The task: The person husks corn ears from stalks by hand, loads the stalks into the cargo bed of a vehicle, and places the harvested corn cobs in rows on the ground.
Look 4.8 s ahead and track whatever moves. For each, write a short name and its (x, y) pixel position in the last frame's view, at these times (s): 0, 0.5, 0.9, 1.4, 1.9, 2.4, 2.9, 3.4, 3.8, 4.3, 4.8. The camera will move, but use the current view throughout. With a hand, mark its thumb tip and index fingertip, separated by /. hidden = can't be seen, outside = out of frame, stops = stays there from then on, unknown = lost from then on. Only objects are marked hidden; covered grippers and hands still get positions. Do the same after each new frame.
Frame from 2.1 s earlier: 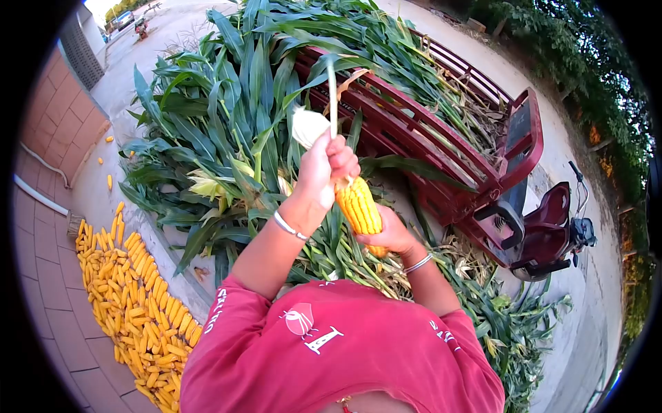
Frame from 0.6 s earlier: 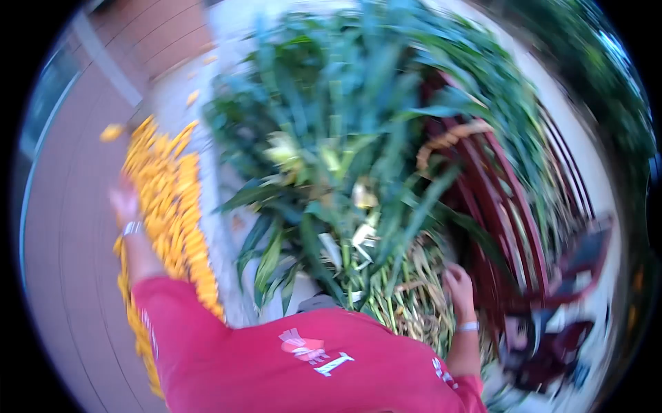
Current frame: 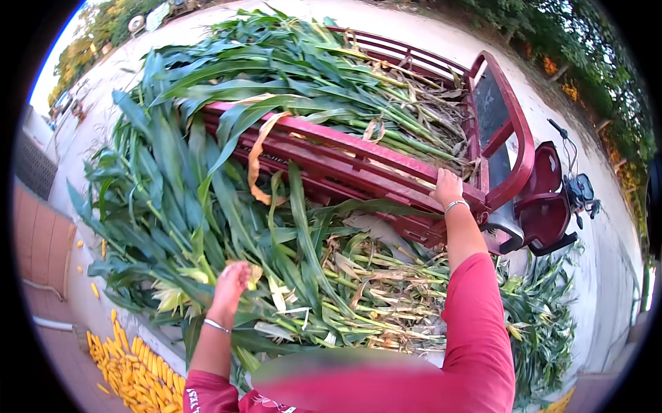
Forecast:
leafy green corn stalks: (357, 98) (357, 98) (398, 107) (387, 109) (384, 73) (353, 134) (366, 260) (339, 295) (353, 255) (351, 242) (289, 287)
ear of corn: hidden hidden hidden hidden hidden hidden hidden (252, 133) (308, 128) (309, 106) (235, 180)
left hand: (241, 266)/(248, 264) (404, 119)/(402, 120) (413, 123)/(413, 120) (412, 124)/(412, 120) (419, 91)/(422, 87) (420, 199)/(423, 189) (435, 334)/(440, 332) (419, 407)/(427, 401) (320, 238)/(309, 224) (351, 187)/(352, 191) (326, 328)/(321, 316)
right hand: (433, 192)/(443, 167) (438, 186)/(443, 172) (439, 183)/(444, 172) (438, 183)/(444, 172) (437, 185)/(443, 172) (432, 189)/(440, 169) (460, 310)/(446, 304) (382, 355)/(381, 344) (397, 395)/(405, 380) (397, 397)/(409, 388) (408, 401)/(418, 393)

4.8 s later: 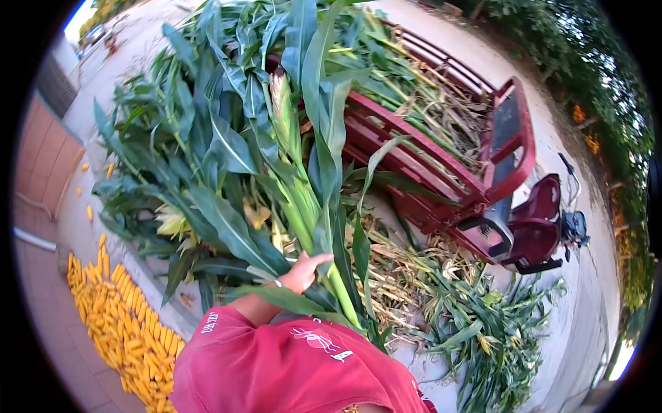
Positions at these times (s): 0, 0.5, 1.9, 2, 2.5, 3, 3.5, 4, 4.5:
leafy green corn stalks: (308, 212) (282, 251) (277, 239) (292, 254) (310, 324) (282, 381) (281, 411) outside outside
ear of corn: (284, 114) (246, 191) (262, 120) (280, 111) (341, 290) (267, 324) (214, 391) outside outside
left hand: (333, 255)/(330, 245) (276, 265)/(278, 271) (316, 275)/(316, 264) (329, 292)/(330, 281) (347, 335)/(351, 320) unknown
right hand: (383, 364)/(392, 359) (389, 362)/(400, 359) (360, 281)/(379, 223) (278, 333)/(358, 120) unknown

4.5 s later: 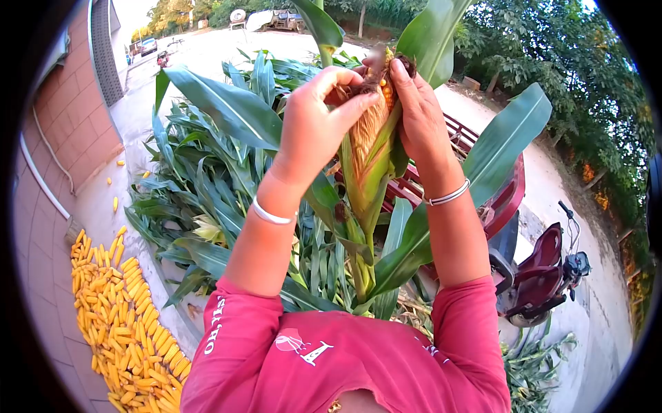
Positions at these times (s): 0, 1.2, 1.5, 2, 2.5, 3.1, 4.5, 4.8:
leafy green corn stalks: (354, 222) (337, 182) (310, 199) (297, 226) (334, 231) (360, 213) (333, 207) (334, 202)
ear of corn: (372, 124) (388, 121) (348, 128) (283, 140) (320, 145) (364, 146) (356, 152) (355, 152)
left hand: (372, 99)/(361, 88) (337, 234)/(333, 229) (312, 250)/(307, 246) (297, 125)/(272, 104) (338, 122)/(325, 119) (364, 99)/(386, 112) (346, 114)/(352, 116) (349, 115)/(359, 117)
right hand: (400, 62)/(370, 68) (412, 71)/(391, 76) (370, 74)/(351, 79) (345, 104)/(336, 121) (364, 241)/(362, 250) (348, 166)/(361, 136) (340, 157)/(359, 128) (342, 153)/(356, 120)

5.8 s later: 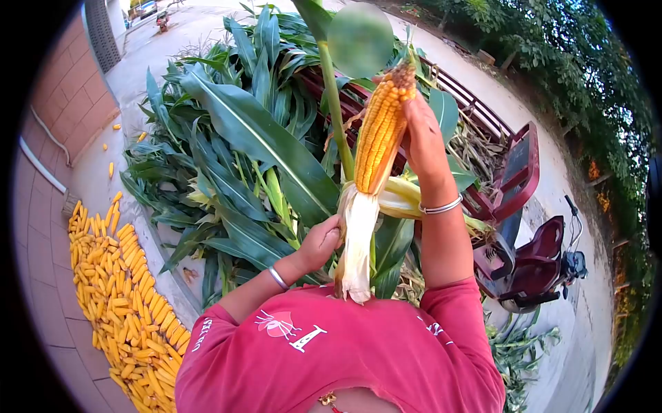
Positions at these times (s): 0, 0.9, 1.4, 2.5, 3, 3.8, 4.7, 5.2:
leafy green corn stalks: (352, 191) (381, 242) (396, 248) (386, 254) (358, 256) (353, 223) (160, 209) (160, 209)
ear of corn: (382, 131) (366, 145) (371, 149) (380, 187) (361, 186) (309, 165) (236, 185) (234, 189)
left hand: (339, 231)/(347, 231) (362, 151)/(346, 113) (369, 163)/(345, 118) (403, 191)/(382, 170) (385, 175)/(375, 167) (314, 136)/(313, 138) (231, 156)/(229, 153) (252, 183)/(239, 165)
right hand: (391, 104)/(384, 80) (397, 89)/(372, 87) (404, 79)/(369, 87) (358, 236)/(366, 210) (337, 235)/(352, 221) (329, 222)/(341, 207) (272, 229)/(275, 203) (272, 247)/(275, 245)

